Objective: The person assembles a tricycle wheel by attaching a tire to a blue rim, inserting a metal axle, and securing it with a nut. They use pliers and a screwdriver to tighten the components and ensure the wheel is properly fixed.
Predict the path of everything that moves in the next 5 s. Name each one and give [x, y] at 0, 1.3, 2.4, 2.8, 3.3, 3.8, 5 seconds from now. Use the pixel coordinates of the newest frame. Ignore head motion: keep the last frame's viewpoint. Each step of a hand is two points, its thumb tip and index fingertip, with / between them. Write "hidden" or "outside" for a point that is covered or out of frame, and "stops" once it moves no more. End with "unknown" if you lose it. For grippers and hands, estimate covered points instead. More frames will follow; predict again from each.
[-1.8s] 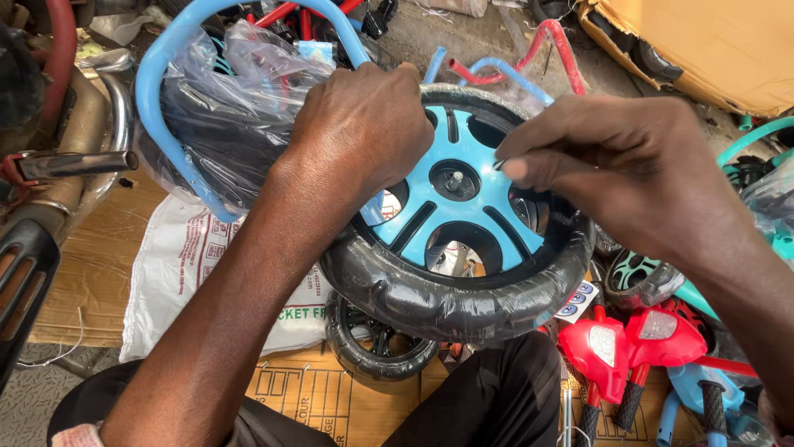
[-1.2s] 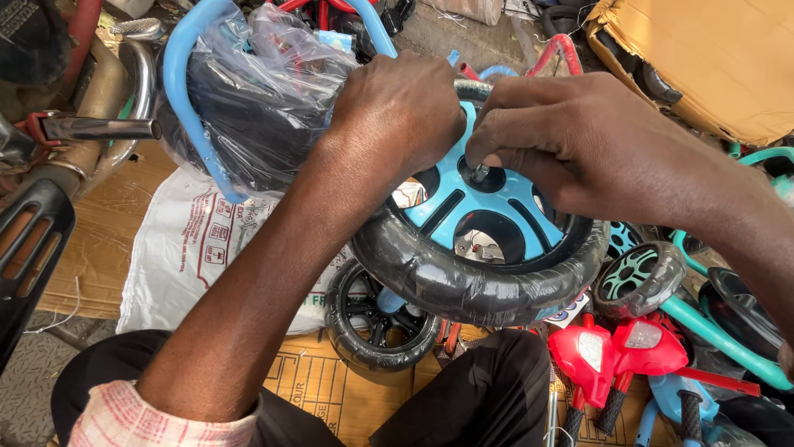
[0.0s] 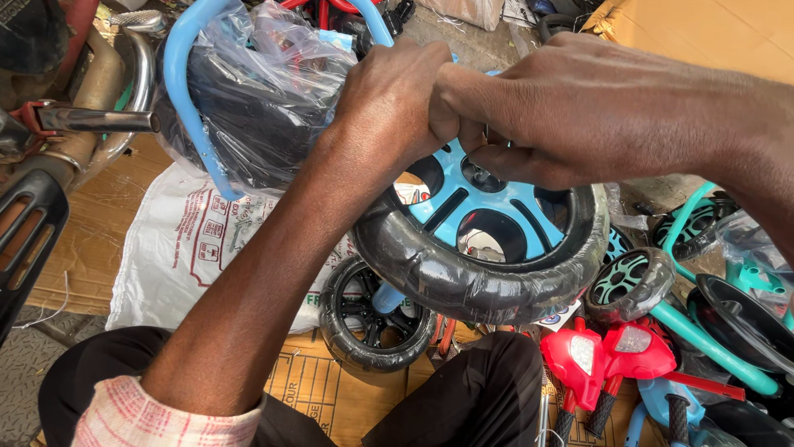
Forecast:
left hand: [434, 117]/[430, 78] [445, 98]/[421, 89] [433, 107]/[419, 99] [435, 97]/[425, 85] [434, 94]/[424, 97] [442, 96]/[421, 104] [440, 90]/[428, 96]
right hand: [488, 162]/[479, 122] [494, 170]/[471, 159] [488, 164]/[472, 157] [493, 174]/[486, 160] [482, 176]/[472, 162] [489, 176]/[471, 160] [489, 179]/[484, 169]

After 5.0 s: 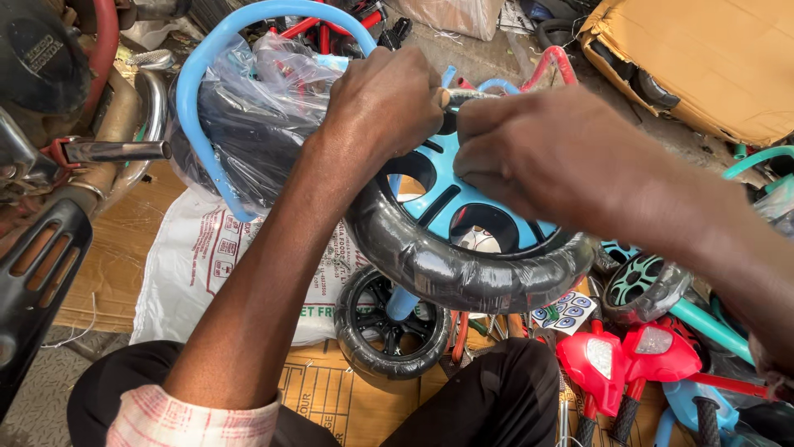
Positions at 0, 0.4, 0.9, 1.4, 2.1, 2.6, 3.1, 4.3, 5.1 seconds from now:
large black wheel with blue rim: [471, 189] [469, 188] [468, 182] [473, 181] [464, 185] [459, 180] [442, 181] [448, 181] [457, 189]
red-handled pliers: [458, 338] [458, 338] [458, 338] [458, 338] [458, 338] [458, 338] [458, 338] [482, 330] hidden
left hand: [429, 101]/[418, 108] [422, 106]/[406, 114] [424, 108]/[419, 105] [437, 95]/[426, 96] [430, 98]/[417, 98] [435, 86]/[419, 88] [393, 108]/[372, 119] [401, 94]/[398, 119] [420, 94]/[409, 116]
right hand: [476, 181]/[471, 172] [487, 159]/[467, 148] [467, 174]/[457, 160] [477, 185]/[462, 166] [472, 175]/[458, 161] [462, 180]/[453, 161] [513, 239]/[514, 237] [462, 298]/[458, 301] [490, 242]/[489, 241]

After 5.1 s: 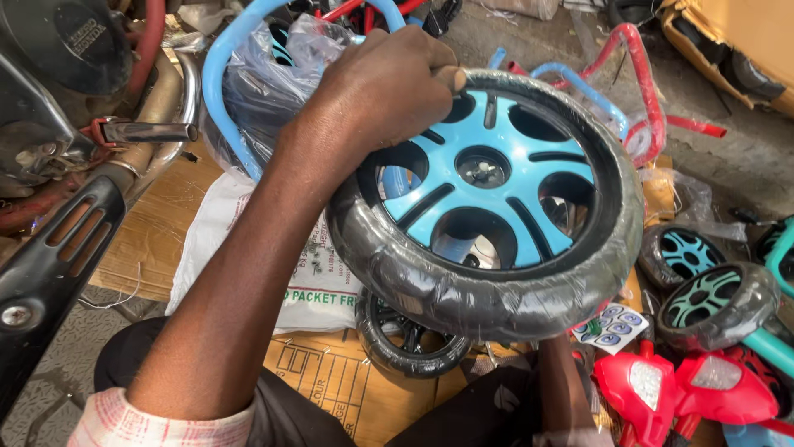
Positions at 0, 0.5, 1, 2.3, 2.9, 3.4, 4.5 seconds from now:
red-handled pliers: hidden hidden hidden [523, 91] [543, 58] [521, 50] [484, 83]
left hand: [447, 78]/[435, 103] [448, 84]/[420, 99] [455, 82]/[434, 92] [433, 77]/[476, 54] [438, 80]/[483, 58] [442, 80]/[481, 71] [443, 78]/[456, 85]
right hand: [527, 244]/[525, 242] [581, 248]/[572, 241] outside outside outside outside outside

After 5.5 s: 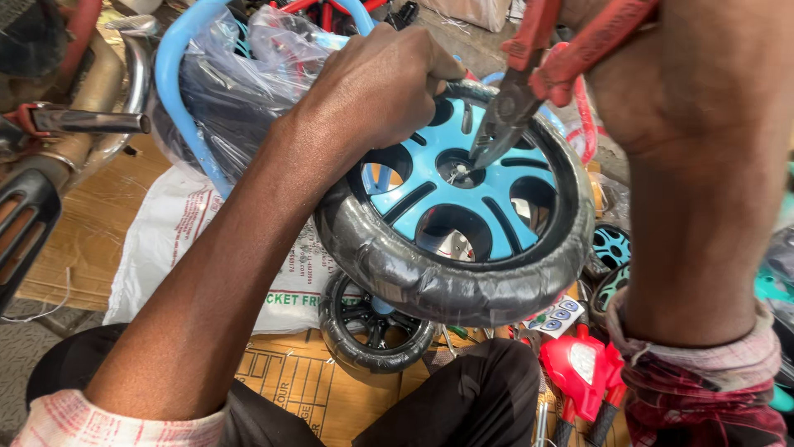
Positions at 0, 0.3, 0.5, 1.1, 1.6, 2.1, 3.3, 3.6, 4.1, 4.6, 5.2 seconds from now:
large black wheel with blue rim: [457, 186] [464, 183] [467, 183] [473, 182] [469, 183] [459, 187] [448, 187] [450, 186] [450, 185] [434, 200] [442, 200]
small metal nut: [460, 173] [460, 173] [460, 173] [469, 170] [470, 169] hidden [450, 172] [454, 170] [454, 170] [432, 180] [440, 181]
red-handled pliers: [536, 72] [513, 78] [510, 80] [496, 94] [498, 108] hidden [539, 81] [514, 89] [512, 90] [507, 100] [491, 80]
left hand: [425, 82]/[452, 64] [412, 98]/[440, 90] [414, 96]/[436, 93] [417, 97]/[434, 87] [415, 101]/[436, 77] [405, 97]/[449, 65] [412, 83]/[458, 71] [419, 83]/[452, 80] [417, 83]/[451, 85] [401, 104]/[466, 77] [427, 95]/[453, 100]
right hand: outside/[671, 10] outside outside [724, 5]/[624, 37] outside/[635, 43] unknown

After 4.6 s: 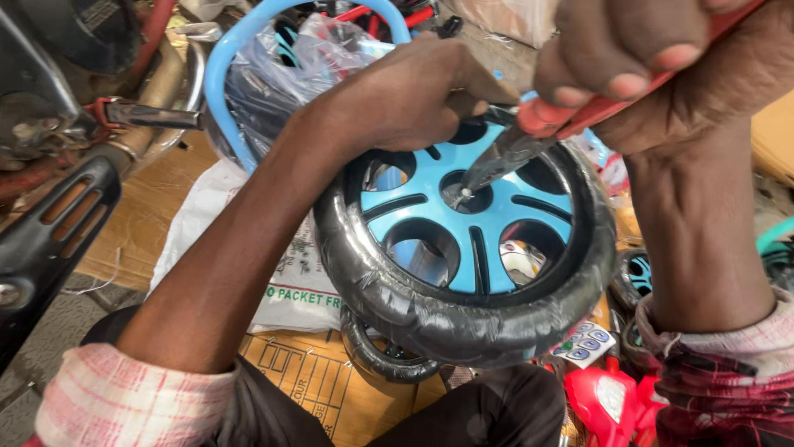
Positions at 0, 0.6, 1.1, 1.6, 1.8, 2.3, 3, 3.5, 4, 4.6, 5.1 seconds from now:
large black wheel with blue rim: [465, 214] [474, 214] [476, 203] [479, 207] [475, 209] [485, 201] [480, 205] stops
small metal nut: [465, 194] [472, 195] [480, 188] [481, 192] [483, 189] [483, 189] [481, 192] [479, 195] [477, 187] stops
red-handled pliers: [548, 119] [533, 99] [610, 93] [565, 105] [590, 103] [555, 113] [540, 125] [529, 120] [584, 67] [546, 101] [544, 111]
left hand: [440, 117]/[508, 94] [467, 109]/[492, 115] [471, 95]/[509, 87] [450, 102]/[495, 100] [458, 100]/[482, 95] [480, 147]/[451, 122] [425, 195]/[457, 145] [425, 198]/[453, 140] [424, 187]/[451, 138] [433, 177]/[459, 145] [435, 179]/[463, 153]
right hand: outside/[635, 41] outside outside/[727, 35] outside outside/[737, 6] outside/[688, 19] outside/[611, 36] outside/[588, 11] outside/[672, 25] outside/[721, 7] outside/[682, 61]

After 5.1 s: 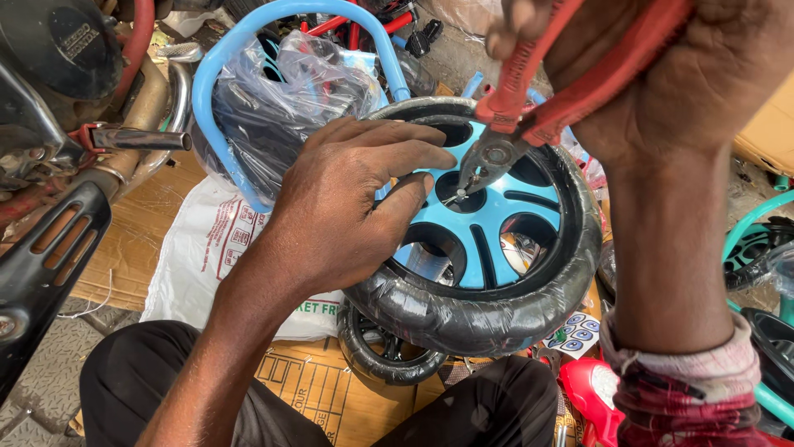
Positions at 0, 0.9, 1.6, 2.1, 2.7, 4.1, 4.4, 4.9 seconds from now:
large black wheel with blue rim: [462, 209] [460, 213] [456, 207] [444, 213] [428, 219] [453, 209] stops
red-handled pliers: [521, 117] [502, 118] [717, 68] hidden hidden hidden hidden hidden
green-handled screwdriver: hidden hidden hidden hidden hidden [686, 137] [575, 78] [538, 93]
left hand: [420, 188]/[446, 161] [518, 156]/[499, 134] [453, 178]/[459, 134] unknown
right hand: outside/[645, 66] outside/[592, 33] [785, 60]/[755, 63] [532, 269]/[532, 267] [542, 295]/[550, 285] [734, 148]/[718, 102] [611, 56]/[617, 5] [622, 28]/[589, 42]

